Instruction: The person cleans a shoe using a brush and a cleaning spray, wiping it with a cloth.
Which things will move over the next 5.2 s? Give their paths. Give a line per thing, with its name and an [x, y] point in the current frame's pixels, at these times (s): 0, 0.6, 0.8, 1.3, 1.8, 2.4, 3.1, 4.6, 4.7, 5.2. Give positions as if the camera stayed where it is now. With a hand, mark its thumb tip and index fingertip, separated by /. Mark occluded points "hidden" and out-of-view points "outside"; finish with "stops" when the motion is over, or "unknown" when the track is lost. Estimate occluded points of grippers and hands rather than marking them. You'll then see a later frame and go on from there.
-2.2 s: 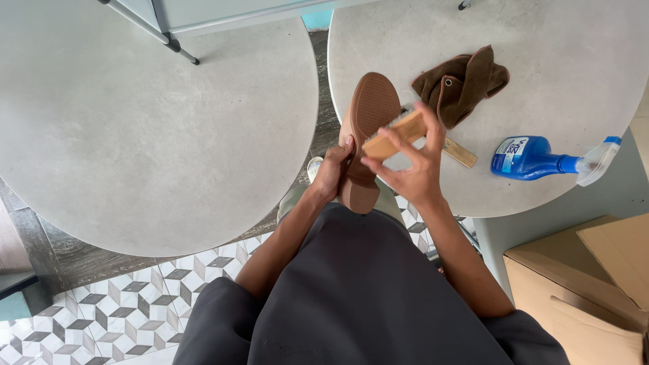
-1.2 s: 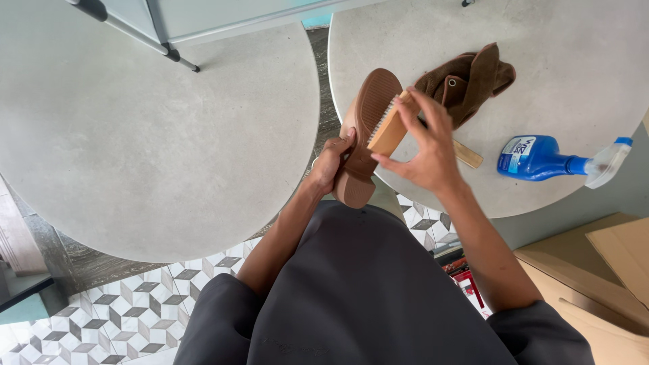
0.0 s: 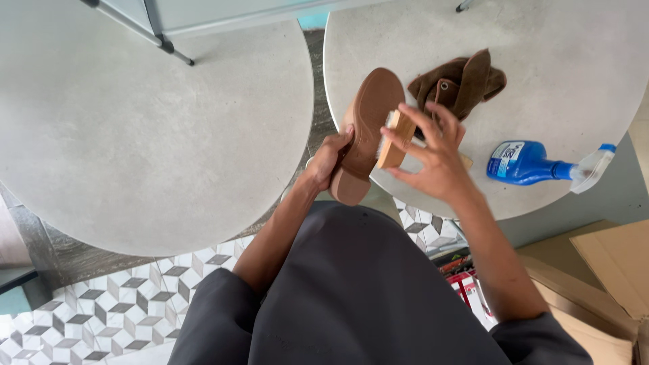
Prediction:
tan block-heeled shoe: [367, 134] [380, 112] [372, 117] [377, 122] [382, 115] [379, 129] [383, 135] [367, 154] [372, 164] [370, 167]
wooden block brush with white bristles: [396, 139] [379, 140] [397, 137] [401, 143] [390, 137] [403, 163] [418, 130] hidden [387, 135] [396, 121]
left hand: [347, 126]/[365, 137] [359, 135]/[372, 134] [352, 121]/[369, 132] [357, 125]/[374, 137] [364, 133]/[375, 141] [358, 124]/[376, 136] [363, 130]/[381, 145] [376, 188]/[377, 179] [382, 188]/[381, 181] [379, 188]/[377, 185]
right hand: [383, 178]/[382, 138] [375, 166]/[379, 128] [396, 160]/[386, 133] [415, 161]/[392, 140] [405, 158]/[381, 139] [418, 174]/[390, 162] [427, 159]/[404, 138] [375, 168]/[376, 138] [379, 148]/[383, 119] [377, 131]/[379, 102]

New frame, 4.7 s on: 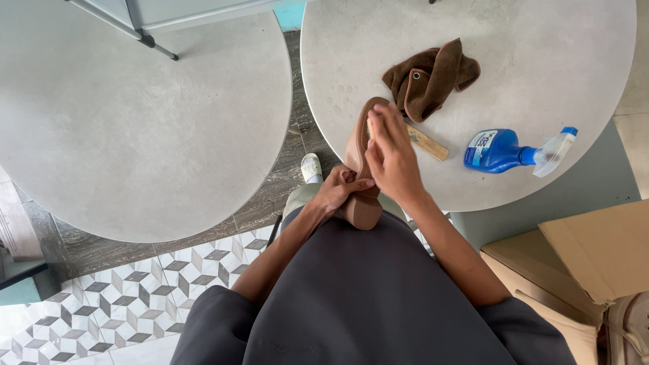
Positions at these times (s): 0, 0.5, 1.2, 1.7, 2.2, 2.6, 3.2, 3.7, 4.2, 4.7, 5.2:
tan block-heeled shoe: [362, 160] [360, 164] [374, 160] [371, 160] [356, 155] [364, 161] [376, 117] [372, 158] [373, 154] [377, 127] [368, 169]
wooden block brush with white bristles: [372, 130] [381, 115] [393, 94] [393, 114] [377, 110] [365, 108] [375, 107] [383, 107] [399, 139] [380, 149] [376, 119]
left hand: [372, 184]/[371, 177] [370, 184]/[368, 181] [372, 182]/[374, 173] [371, 181]/[373, 176] [366, 179]/[367, 176] [372, 177]/[363, 174] [371, 178]/[365, 170] [374, 174]/[376, 171] [365, 164]/[373, 166] [375, 184]/[376, 172] [380, 189]/[381, 179]
right hand: [365, 143]/[367, 113] [363, 126]/[363, 97] [392, 104]/[393, 79] [395, 119]/[394, 95] [366, 145]/[363, 118] [366, 109]/[361, 90] [355, 154]/[351, 129] [376, 118]/[384, 87] [384, 149]/[393, 116] [359, 164]/[379, 130] [363, 119]/[386, 107]

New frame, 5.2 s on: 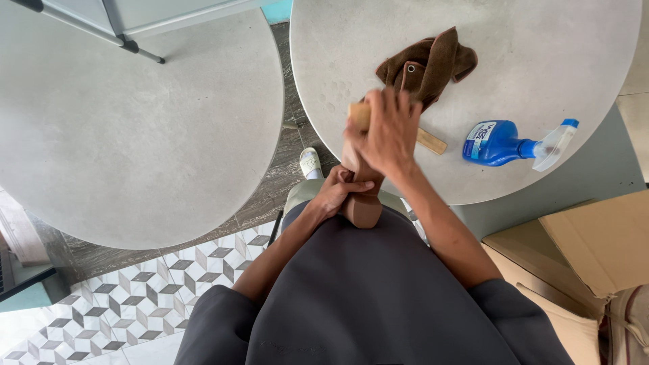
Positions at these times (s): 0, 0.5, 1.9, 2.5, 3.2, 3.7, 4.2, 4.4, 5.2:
tan block-heeled shoe: [359, 166] [364, 165] [361, 132] [361, 127] [358, 167] [357, 154] [369, 155] [354, 154] [367, 151]
wooden block brush with white bristles: [363, 116] [376, 120] [370, 147] [367, 142] [361, 117] [369, 140] [403, 80] [371, 131] [376, 90]
left hand: [371, 187]/[372, 176] [371, 187]/[373, 175] [363, 181]/[358, 171] [363, 181]/[353, 172] [369, 183]/[370, 177] [367, 182]/[368, 174] [369, 178]/[371, 168] [345, 146]/[366, 155] [347, 143]/[367, 152]
right hand: [349, 117]/[372, 103] [358, 125]/[384, 114] [353, 156]/[375, 145] [348, 147]/[372, 132] [351, 114]/[374, 99] [354, 138]/[377, 127] [381, 82]/[405, 79] [358, 145]/[380, 115] [356, 112]/[372, 76]

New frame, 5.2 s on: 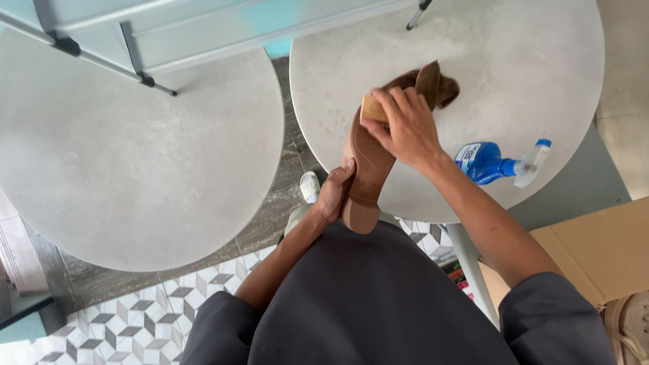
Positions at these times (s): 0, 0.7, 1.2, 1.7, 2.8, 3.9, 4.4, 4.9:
tan block-heeled shoe: [369, 166] [371, 182] [373, 189] [369, 199] [377, 188] [377, 183] [376, 181] [371, 187]
wooden block brush with white bristles: [376, 109] [370, 148] [374, 156] [368, 156] [364, 140] [368, 129] [365, 122] [356, 157]
left hand: [350, 159]/[368, 167] [354, 161]/[372, 167] [354, 169]/[372, 171] [352, 169]/[357, 172] [359, 176]/[371, 191] [361, 177]/[372, 194] [360, 176]/[367, 199] [357, 183]/[365, 187]
right hand: [359, 130]/[372, 97] [362, 164]/[365, 133] [355, 184]/[367, 148] [353, 187]/[350, 140] [364, 170]/[350, 142] [360, 159]/[353, 131] [356, 150]/[349, 118] [356, 187]/[342, 157]

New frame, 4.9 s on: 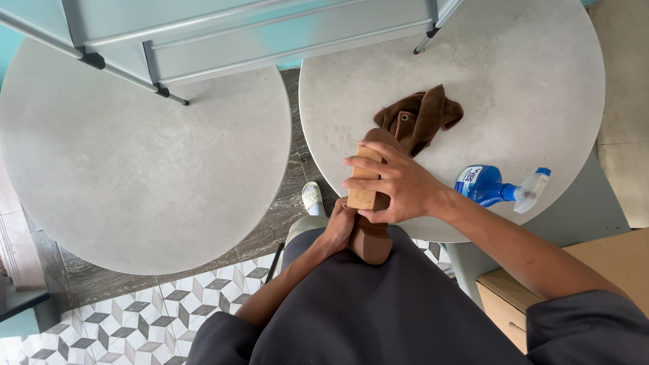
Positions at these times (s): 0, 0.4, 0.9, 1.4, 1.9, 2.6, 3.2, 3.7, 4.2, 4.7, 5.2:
tan block-heeled shoe: [376, 205] [377, 220] [383, 195] [378, 220] [382, 199] [383, 199] [380, 207] [374, 188] [373, 188] [364, 188] [363, 188]
wooden block brush with white bristles: [365, 177] [369, 173] [382, 137] [372, 171] [382, 141] [385, 139] [380, 148] [399, 131] [398, 141] [393, 168] [395, 166]
left hand: [362, 201]/[370, 205] [364, 200]/[371, 209] [363, 194]/[365, 208] [364, 196]/[372, 207] [365, 197]/[376, 213] [363, 198]/[374, 215] [365, 197]/[375, 215] [373, 205]/[376, 202] [366, 201]/[366, 206] [359, 194]/[353, 206] [361, 194]/[357, 207]
right hand: [363, 207]/[352, 177] [366, 201]/[353, 172] [371, 177]/[361, 146] [373, 200]/[358, 174] [374, 173]/[366, 144] [372, 167]/[370, 138] [369, 171]/[368, 142] [402, 142]/[406, 125] [389, 143]/[397, 116] [382, 169]/[393, 142] [384, 167]/[397, 140]

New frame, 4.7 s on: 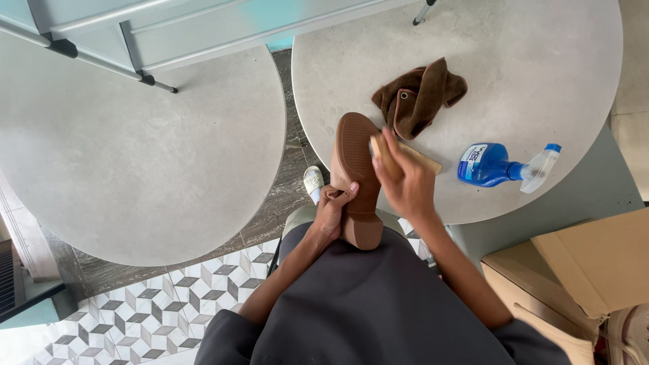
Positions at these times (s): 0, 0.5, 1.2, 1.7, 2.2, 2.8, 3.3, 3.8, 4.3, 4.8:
tan block-heeled shoe: [359, 176] [358, 176] [354, 168] [344, 153] [348, 142] [357, 141] [360, 141] [351, 139] [358, 146] [355, 161]
wooden block brush with white bristles: [384, 156] [386, 154] [380, 191] [378, 173] [392, 169] [394, 172] [394, 172] hidden hidden hidden
brown cloth: [419, 96] [419, 96] [419, 96] [419, 96] [419, 96] [419, 96] [447, 79] [436, 100] [395, 125] [383, 120]
left hand: [355, 183]/[348, 195] [356, 183]/[353, 196] [348, 177]/[351, 187] [336, 159]/[345, 165] [338, 143]/[351, 144] [348, 143]/[360, 147] [351, 144]/[365, 151] [346, 144]/[362, 145] [344, 142]/[368, 153] [351, 153]/[372, 170]
right hand: [374, 157]/[386, 128] [376, 154]/[389, 126] [374, 193]/[383, 161] [373, 174]/[372, 162] [401, 165]/[406, 156] [422, 129]/[430, 122] [479, 88]/[477, 83] [384, 169]/[377, 160] [368, 156]/[384, 123] [354, 145]/[364, 109]

